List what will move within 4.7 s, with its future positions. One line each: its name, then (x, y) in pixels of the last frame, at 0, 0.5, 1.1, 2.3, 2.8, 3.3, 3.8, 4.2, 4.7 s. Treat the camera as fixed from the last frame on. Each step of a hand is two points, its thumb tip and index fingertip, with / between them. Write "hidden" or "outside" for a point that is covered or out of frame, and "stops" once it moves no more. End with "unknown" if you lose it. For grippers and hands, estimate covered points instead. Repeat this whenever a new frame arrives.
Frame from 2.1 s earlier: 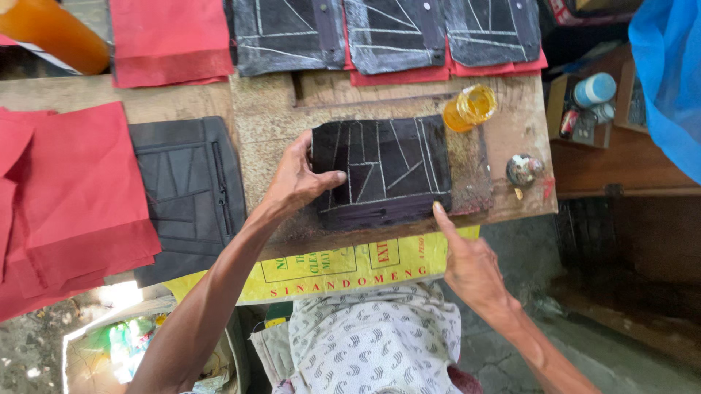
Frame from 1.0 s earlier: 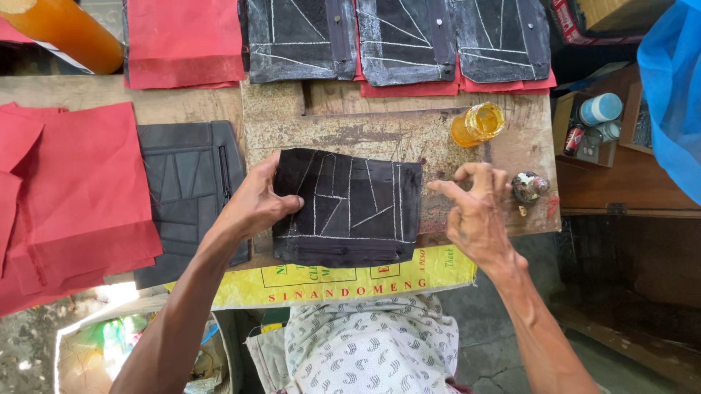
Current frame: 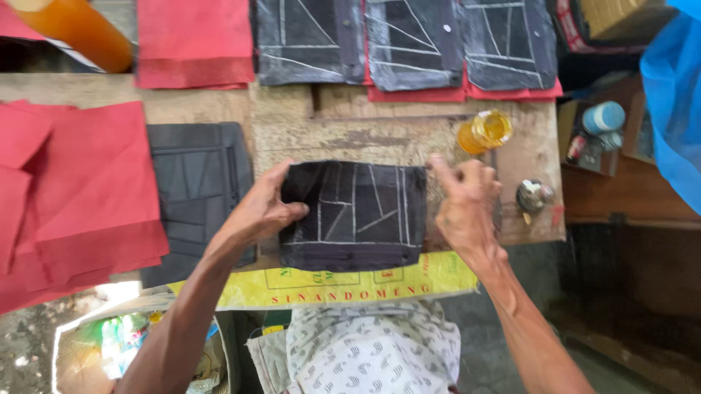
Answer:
black patchwork pouch panel with white stitching: (353, 214) (167, 9) (175, 13) (193, 31) stops
black patchwork pouch panel with white stitching: (199, 199) (199, 199) (199, 199) (308, 210) (282, 174) (273, 180) (371, 169) (410, 165) (409, 169)
left hand: (307, 211)/(311, 181) (167, 76)/(128, 42) (176, 39)/(147, 47) (348, 300)/(353, 273) (261, 219)/(211, 190) (253, 193)/(242, 169) (354, 190)/(342, 149) (391, 182)/(390, 134) (392, 184)/(394, 139)
right hand: (458, 198)/(433, 162) (428, 213)/(443, 171) (417, 213)/(429, 176) (425, 242)/(429, 193) (396, 237)/(435, 191) (437, 264)/(475, 231) (522, 165)/(505, 129) (519, 153)/(492, 129) (531, 166)/(507, 150)

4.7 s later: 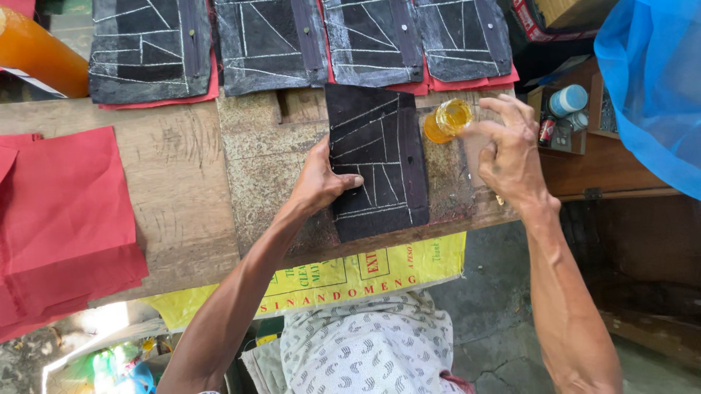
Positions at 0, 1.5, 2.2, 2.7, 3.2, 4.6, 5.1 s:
left hand: (362, 179)/(358, 135) (359, 178)/(356, 131) (359, 176)/(354, 130) (358, 177)/(354, 129) (357, 176)/(353, 131) (356, 112)/(359, 83) (348, 107)/(353, 79)
right hand: (490, 146)/(466, 133) (425, 257)/(429, 206) (424, 248)/(412, 211) (405, 265)/(386, 221) (365, 272)/(332, 231) (422, 237)/(446, 189) (427, 177)/(453, 137)

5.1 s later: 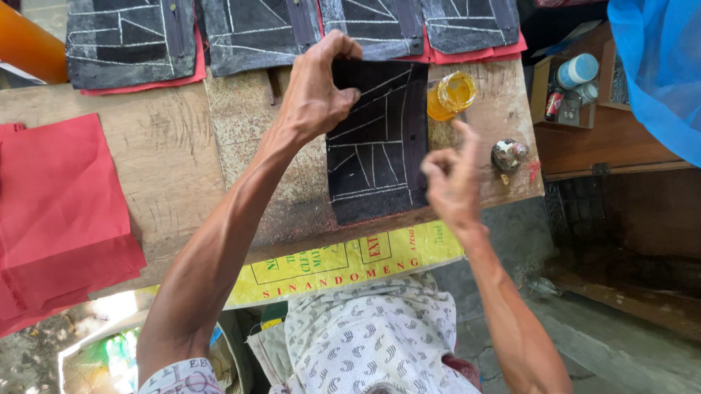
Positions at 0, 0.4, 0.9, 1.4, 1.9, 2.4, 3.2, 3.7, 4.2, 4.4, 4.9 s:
black patchwork pouch panel with white stitching: (378, 140) (381, 145) (380, 153) (293, 61) (342, 168) (363, 170) (368, 173) stops
left hand: (352, 89)/(358, 58) (355, 101)/(354, 67) (334, 116)/(351, 93) (212, 107)/(185, 52) (293, 193)/(278, 163) (319, 195)/(305, 166) (324, 195)/(310, 165) (321, 193)/(307, 164) (314, 190)/(304, 159) stops
right hand: (435, 162)/(465, 120) (536, 148)/(575, 115) (534, 177)/(574, 137) (543, 149)/(578, 110) (501, 152)/(525, 104) (491, 133)/(464, 100) (529, 132)/(504, 129) (432, 263)/(440, 206) (398, 268)/(404, 214) (353, 270)/(345, 225) (421, 255)/(427, 197)

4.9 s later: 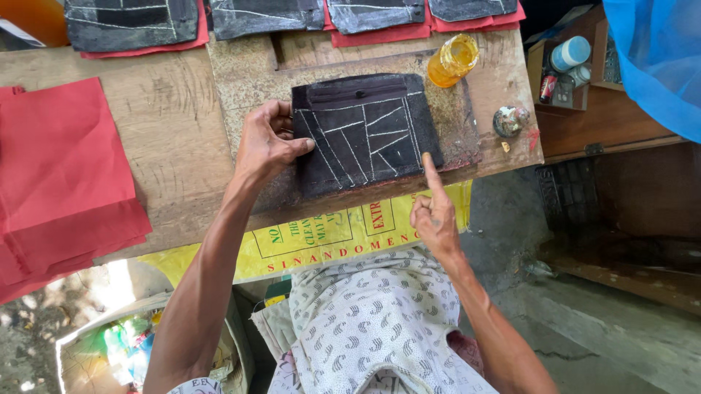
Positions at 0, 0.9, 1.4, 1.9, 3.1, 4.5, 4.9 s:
black patchwork pouch panel with white stitching: (367, 132) (364, 132) (365, 131) (359, 133) (358, 132) (362, 136) (333, 77)
left hand: (312, 144)/(302, 116) (309, 143)/(301, 115) (310, 141)/(300, 108) (317, 138)/(299, 104) (315, 140)/(299, 106) (340, 92)/(347, 83) (303, 84)/(328, 48)
right hand: (420, 210)/(425, 151) (343, 234)/(318, 190) (432, 201)/(425, 151) (481, 86)/(468, 64) (399, 211)/(412, 154) (351, 235)/(315, 188) (482, 124)/(461, 88)

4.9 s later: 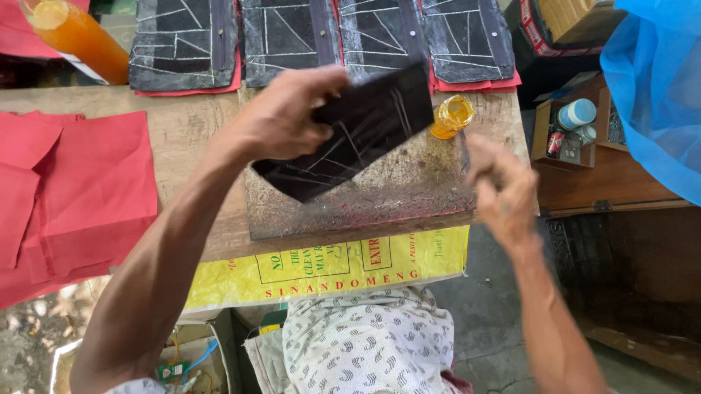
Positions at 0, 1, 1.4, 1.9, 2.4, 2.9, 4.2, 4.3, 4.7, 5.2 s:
black patchwork pouch panel with white stitching: (348, 129) (384, 155) (384, 151) (386, 151) (382, 151) (381, 152) (380, 152) (380, 149) (385, 150) (365, 134)
left hand: (322, 133)/(347, 106) (366, 169)/(354, 134) (366, 166)/(354, 132) (368, 166)/(355, 132) (365, 167)/(352, 129) (364, 166)/(351, 129) (364, 165)/(349, 129) (364, 151)/(348, 123) (382, 106)/(372, 85) (326, 117)/(355, 101)
right hand: (480, 180)/(462, 147) (496, 138)/(468, 128) (447, 240)/(444, 203) (395, 264)/(395, 214) (400, 253)/(398, 202) (403, 259)/(400, 215) (365, 263)/(346, 212) (375, 253)/(356, 208) (495, 171)/(481, 130) (483, 138)/(452, 123)

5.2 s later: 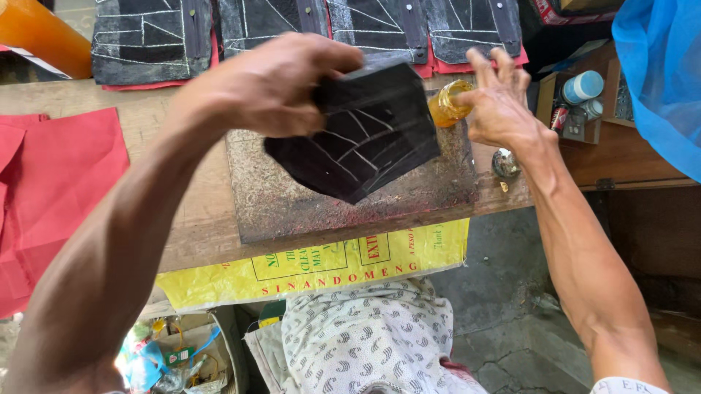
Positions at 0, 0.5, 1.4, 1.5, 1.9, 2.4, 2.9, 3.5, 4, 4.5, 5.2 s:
black patchwork pouch panel with white stitching: (356, 131) (359, 172) stops
left hand: (310, 114)/(343, 94) (322, 191)/(319, 155) stops
right hand: (486, 123)/(452, 107) (510, 136)/(479, 128) (398, 265)/(401, 211) (390, 266)/(387, 215) (369, 262)/(366, 217) (344, 268)/(313, 222) (422, 246)/(416, 210) (409, 247)/(392, 219) (426, 237)/(408, 212) (435, 243)/(424, 199) (406, 255)/(389, 213)

